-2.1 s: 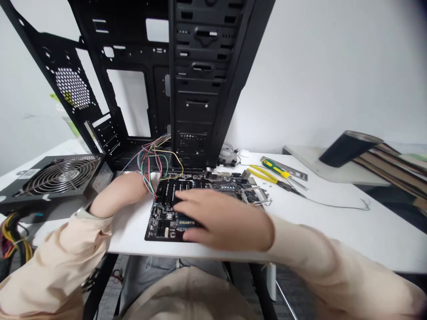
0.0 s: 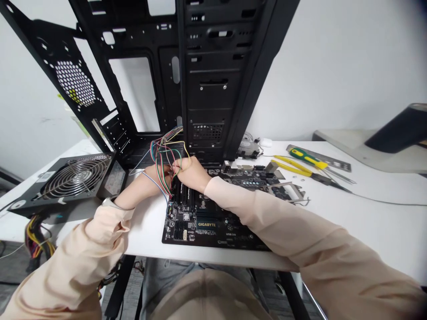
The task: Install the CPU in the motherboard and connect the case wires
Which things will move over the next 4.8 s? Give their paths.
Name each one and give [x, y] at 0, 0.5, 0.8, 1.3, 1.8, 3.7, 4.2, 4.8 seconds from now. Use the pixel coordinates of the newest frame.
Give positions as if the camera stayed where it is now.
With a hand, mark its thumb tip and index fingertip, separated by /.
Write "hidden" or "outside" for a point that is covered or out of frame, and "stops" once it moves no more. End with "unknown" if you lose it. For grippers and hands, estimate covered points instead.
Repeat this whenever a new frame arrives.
left hand: [176, 178]/[173, 178] [171, 186]/[173, 187] unknown
right hand: [174, 168]/[173, 175] [175, 168]/[173, 174] [175, 167]/[172, 172] [176, 170]/[173, 173] [176, 169]/[172, 173] [176, 171]/[172, 173] [173, 164]/[169, 167] [172, 170]/[162, 168]

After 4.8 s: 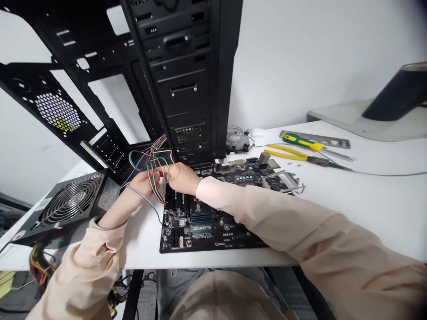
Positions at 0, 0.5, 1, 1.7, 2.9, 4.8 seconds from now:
left hand: [166, 175]/[160, 184] [161, 169]/[162, 174] [161, 166]/[164, 169] [159, 165]/[164, 164] [158, 164]/[161, 166] unknown
right hand: [164, 178]/[155, 178] [169, 180]/[162, 184] [167, 177]/[162, 181] [164, 173]/[160, 175] [169, 183]/[164, 185] [167, 179]/[168, 178]

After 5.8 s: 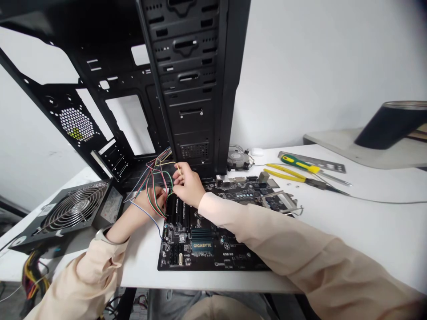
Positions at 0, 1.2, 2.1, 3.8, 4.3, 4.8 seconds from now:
left hand: [170, 196]/[167, 196] [171, 197]/[170, 193] [172, 201]/[169, 204] [169, 198]/[168, 191] [166, 213]/[165, 216] [167, 207]/[161, 207]
right hand: [175, 189]/[172, 170] [167, 198]/[167, 199] [166, 195]/[164, 199] [164, 204]/[166, 210] [164, 195]/[167, 199] [160, 201]/[162, 202]

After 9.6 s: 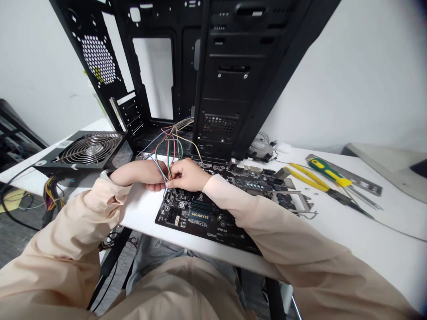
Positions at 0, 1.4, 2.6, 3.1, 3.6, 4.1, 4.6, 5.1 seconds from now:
left hand: [166, 185]/[162, 191] [168, 184]/[164, 190] [166, 184]/[162, 189] [167, 187]/[165, 191] [173, 212]/[159, 170] [184, 225]/[159, 172] stops
right hand: [166, 186]/[176, 183] [164, 183]/[177, 181] [172, 183]/[170, 181] [170, 186]/[171, 187] [176, 184]/[174, 188] [168, 183]/[170, 188] [168, 183]/[168, 190] [168, 180]/[176, 190]

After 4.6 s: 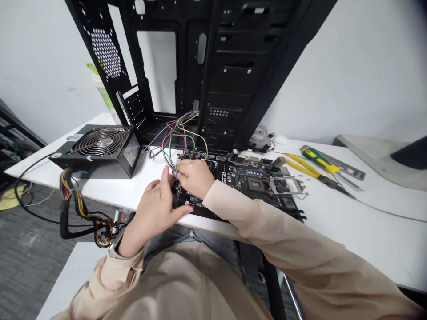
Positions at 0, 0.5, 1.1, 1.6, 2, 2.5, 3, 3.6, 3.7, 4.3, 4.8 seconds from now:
left hand: [193, 206]/[171, 163] [192, 206]/[171, 164] [192, 206]/[171, 164] [194, 207]/[170, 164] [193, 207]/[170, 164] [193, 208]/[170, 164] [192, 208]/[169, 162] [182, 191]/[167, 166] [182, 193]/[169, 166] [171, 194]/[174, 169] [169, 195]/[176, 172]
right hand: [176, 173]/[176, 179] [176, 170]/[184, 178] [175, 171]/[175, 172] [177, 172]/[175, 173] [175, 169]/[174, 172] [176, 173]/[172, 174] [172, 164]/[175, 172] [180, 170]/[175, 168] [178, 179]/[175, 180] [172, 187]/[173, 192] [173, 178]/[172, 184]

